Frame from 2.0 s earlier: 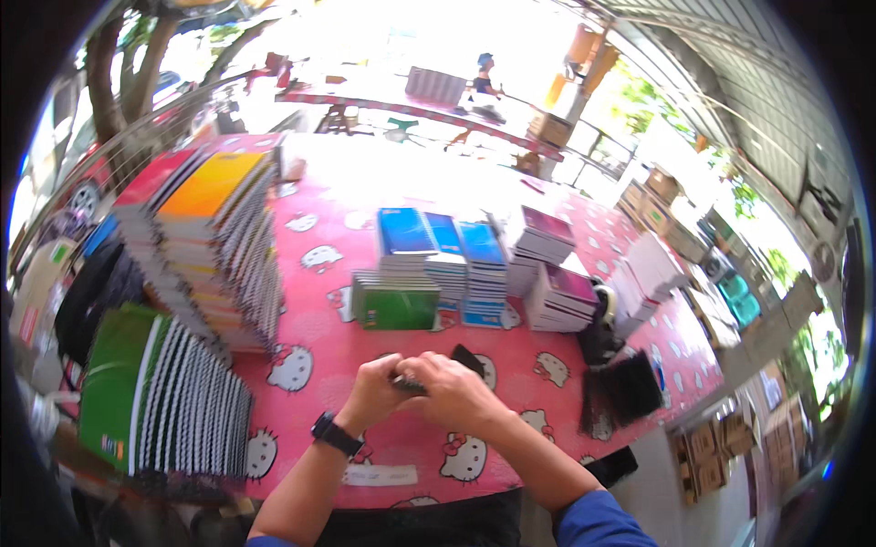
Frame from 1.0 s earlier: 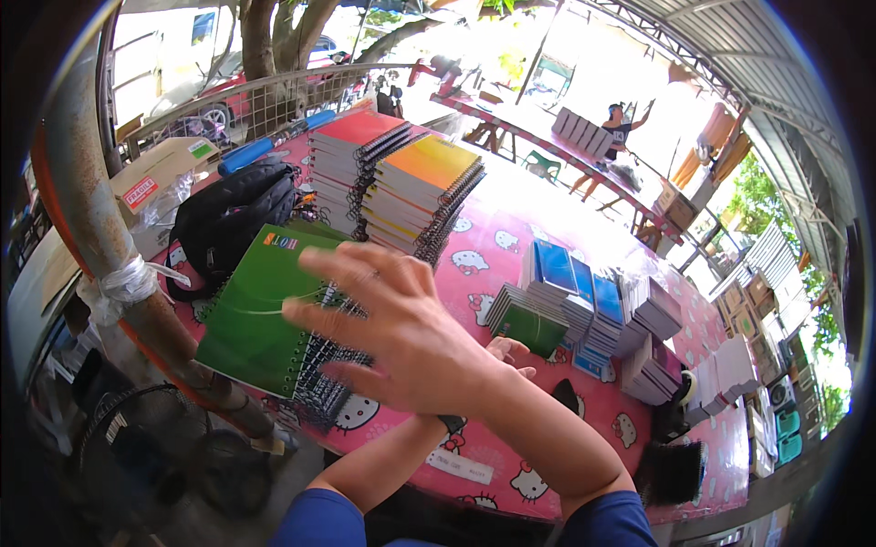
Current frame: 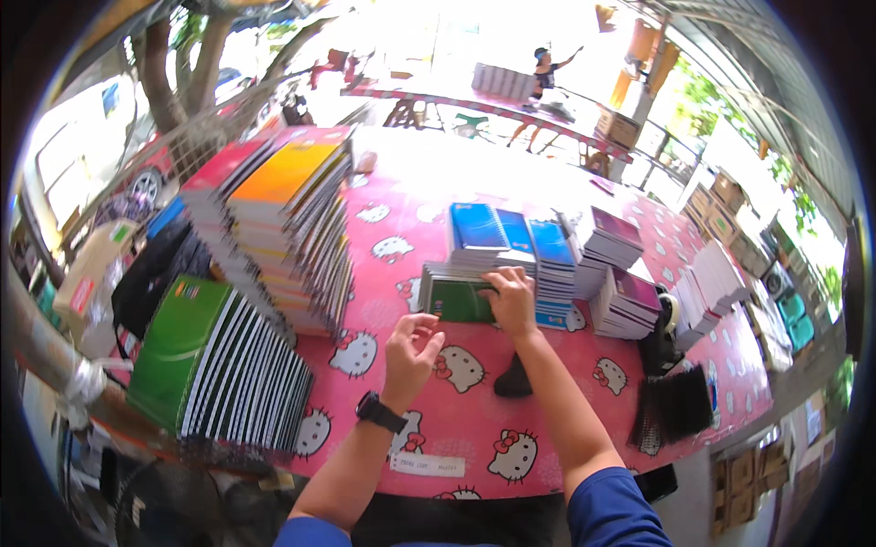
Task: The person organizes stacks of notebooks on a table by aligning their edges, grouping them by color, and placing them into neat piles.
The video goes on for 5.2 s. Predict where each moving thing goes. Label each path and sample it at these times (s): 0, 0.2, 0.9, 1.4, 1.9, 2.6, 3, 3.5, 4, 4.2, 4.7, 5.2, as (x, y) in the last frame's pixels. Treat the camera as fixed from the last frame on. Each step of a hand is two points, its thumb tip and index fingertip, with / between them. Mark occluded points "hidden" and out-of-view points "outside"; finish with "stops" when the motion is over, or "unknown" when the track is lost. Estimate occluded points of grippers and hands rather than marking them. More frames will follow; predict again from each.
green spiral notebook: (461, 301) (444, 300) (440, 362) (438, 358) (444, 359) (443, 364) (446, 366) (447, 368) (447, 374) stops
black spiral binding coil: hidden hidden (641, 403) (652, 392) (514, 361) (513, 370) (515, 375) (515, 385) (514, 396) (520, 403) (516, 406) (501, 407)
left hand: (440, 334)/(434, 322) (442, 344)/(433, 319) (463, 361)/(472, 355) (457, 357)/(470, 352) (469, 358)/(477, 352) (469, 368)/(475, 363) (472, 373)/(475, 367) (472, 374)/(477, 369) (483, 398)/(488, 386) (494, 396)/(492, 384) (489, 394)/(484, 382) (462, 392)/(454, 374)
right hand: (483, 291)/(486, 276) (465, 303)/(467, 291) (630, 394)/(645, 385) (657, 380)/(661, 374) (511, 359)/(503, 344) (500, 369)/(496, 359) (500, 371)/(495, 364) (496, 384)/(490, 371) (516, 375)/(510, 350) (520, 398)/(519, 358) (506, 394)/(516, 362) (503, 384)/(498, 370)

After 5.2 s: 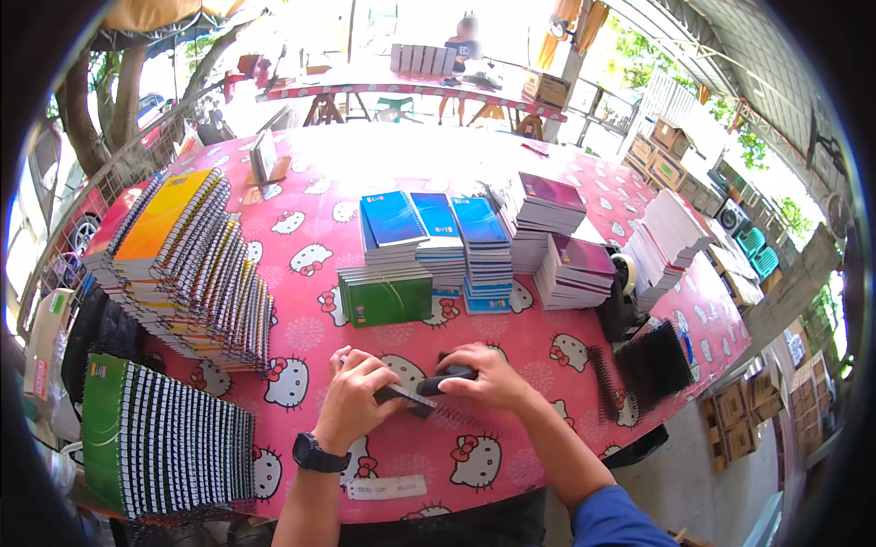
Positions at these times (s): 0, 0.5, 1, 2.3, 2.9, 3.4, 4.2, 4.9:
green spiral notebook: (389, 390) (394, 384) (411, 389) (425, 399) (429, 405) (424, 401) (429, 396) (111, 431)
black curved pad: (449, 377) (434, 365) (431, 370) (481, 341) stops
black spiral binding coil: (452, 413) (438, 399) (430, 393) (429, 377) (436, 389) (433, 388) (438, 380) hidden
left hand: (407, 404)/(393, 386) (396, 385)/(363, 343) (407, 390)/(381, 364) (408, 379)/(397, 362) (416, 393)/(411, 375) (411, 394)/(405, 380) (410, 371)/(397, 357) (346, 341)/(356, 325)
right hand: (447, 390)/(441, 373) (438, 369)/(430, 363) (438, 369)/(429, 368) (422, 383)/(424, 358) (415, 400)/(419, 364) (409, 397)/(419, 376) (436, 393)/(429, 359) (60, 423)/(53, 410)

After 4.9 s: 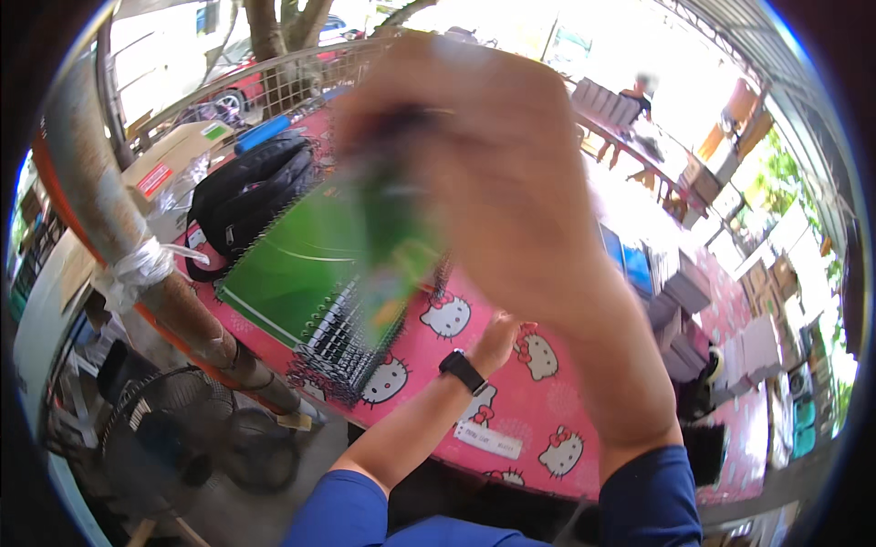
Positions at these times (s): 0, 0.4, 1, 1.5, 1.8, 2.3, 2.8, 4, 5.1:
green spiral notebook: (394, 246) (279, 304) (324, 226) (331, 235) stops
green spiral notebook: (564, 297) (564, 297) (564, 297) (562, 297) (557, 292) (542, 345) (547, 342) (547, 349) (542, 351)
black spiral binding coil: hidden hidden hidden hidden hidden hidden (659, 446) (600, 374) (594, 379)
left hand: (525, 308)/(532, 301) (549, 315)/(549, 304) (549, 321)/(553, 314) (517, 297)/(516, 290) (536, 326)/(534, 317) (535, 342)/(557, 333) (542, 341)/(560, 336) (555, 352)/(560, 344) (551, 353)/(559, 348)
right hand: (382, 189)/(356, 172) (253, 272)/(263, 234) (251, 342)/(233, 271) (563, 290)/(565, 272) (567, 288)/(574, 280) (567, 362)/(574, 348) (650, 426)/(657, 422) (581, 369)/(584, 359) (582, 370)/(580, 354)

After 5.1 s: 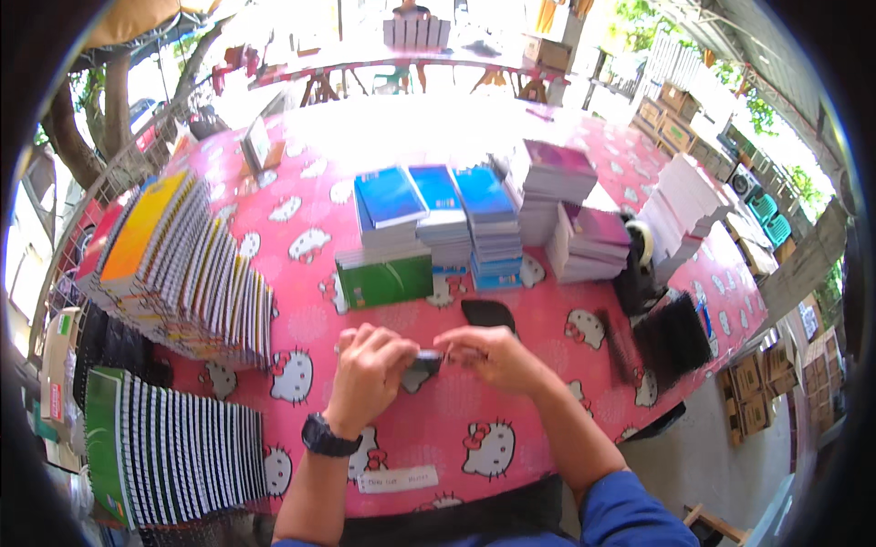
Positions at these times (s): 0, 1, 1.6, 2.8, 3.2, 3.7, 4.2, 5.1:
green spiral notebook: (394, 364) (391, 364) (397, 363) (409, 354) (422, 362) (422, 355) (434, 368) (439, 371)
black curved pad: (487, 316) (487, 316) (474, 326) (458, 342) (451, 349) (455, 320) (472, 339) (455, 330)
black spiral binding coil: (476, 358) (477, 373) (485, 379) (484, 370) (475, 374) (476, 354) (483, 373) (461, 370)
left hand: (408, 358)/(412, 349) (441, 375)/(440, 359) (443, 374)/(437, 357) (412, 350)/(380, 298) (410, 356)/(389, 334) (395, 344)/(382, 322) (409, 350)/(397, 334) (417, 360)/(409, 341)
right hand: (457, 355)/(442, 341) (470, 350)/(462, 319) (467, 358)/(471, 310) (462, 343)/(453, 338) (466, 341)/(451, 341) (467, 334)/(451, 316) (475, 343)/(466, 326) (463, 346)/(452, 324)

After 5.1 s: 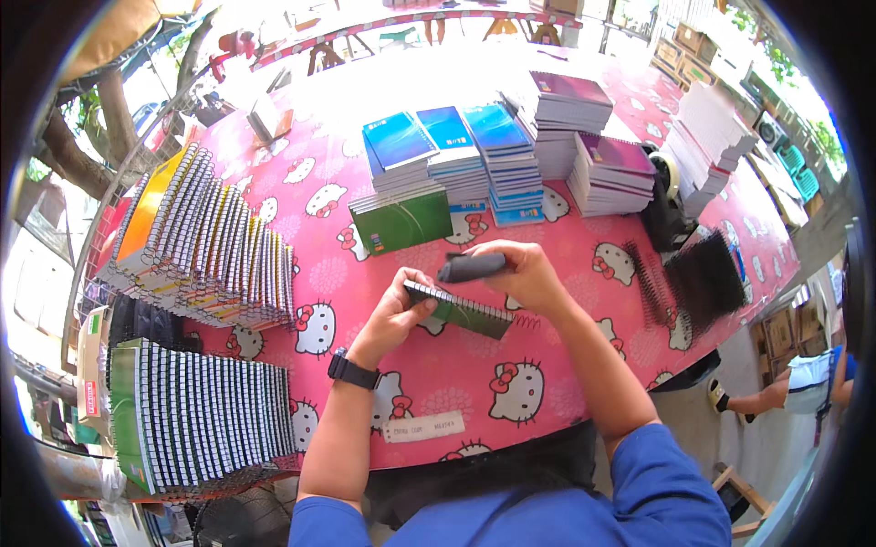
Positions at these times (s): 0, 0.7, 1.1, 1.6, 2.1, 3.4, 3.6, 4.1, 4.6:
green spiral notebook: (458, 310) (435, 306) (440, 308) (432, 305) (415, 308) (120, 412) stops
green spiral notebook: (404, 223) (404, 223) (404, 223) (404, 223) (404, 223) (411, 220) (397, 218) (424, 291) (429, 294)
black curved pad: (472, 267) (527, 243) stops
black spiral binding coil: (482, 309) (425, 290) (437, 297) (452, 294) (473, 290) hidden hidden hidden hidden
left hand: (436, 301)/(426, 282) (429, 301)/(428, 288) (407, 296)/(409, 285) (417, 300)/(412, 295) (366, 246)/(381, 239) (366, 256)/(357, 245) (378, 271)/(366, 253) (423, 298)/(444, 268) (429, 299)/(452, 278)
right hand: (483, 284)/(470, 261) (433, 299)/(434, 277) (428, 310)/(440, 286) (435, 310)/(443, 290) (449, 276)/(437, 226) (428, 204)/(422, 193) (420, 198)/(416, 190) (540, 274)/(542, 255) (645, 260)/(648, 257)

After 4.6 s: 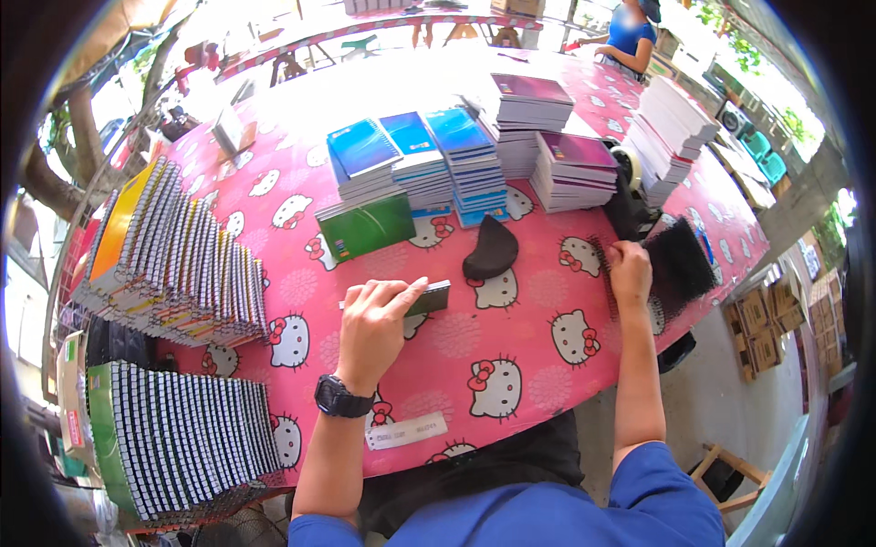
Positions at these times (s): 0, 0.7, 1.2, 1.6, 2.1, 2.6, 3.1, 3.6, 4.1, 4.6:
green spiral notebook: (400, 301) (381, 306) (386, 307) (381, 309) (380, 311) (381, 312) (380, 313) (390, 315) (398, 313) (419, 316)
black curved pad: (490, 249) (490, 249) (490, 249) (490, 249) (490, 249) (480, 255) (462, 251) (446, 288) (437, 285) (442, 282)
black spiral binding coil: (605, 273) (471, 273) (466, 284) (465, 288) (464, 294) (472, 308) (478, 305) (478, 324) (474, 323) (468, 324)
left hand: (401, 305)/(422, 282) (387, 300)/(400, 283) (393, 306)/(409, 291) (387, 306)/(403, 291) (404, 305)/(406, 293) (430, 317)/(419, 301) (431, 316)/(419, 301) (417, 329)/(403, 314) (414, 313)/(383, 273) (413, 316)/(382, 294)
right hand: (610, 251)/(613, 248) (459, 284)/(450, 267) (461, 288)/(451, 277) (462, 299)/(451, 288) (456, 295)/(432, 269) (477, 290)/(479, 241) (453, 274)/(472, 237) (456, 290)/(444, 290) (451, 284)/(442, 284) (454, 278)/(439, 282)

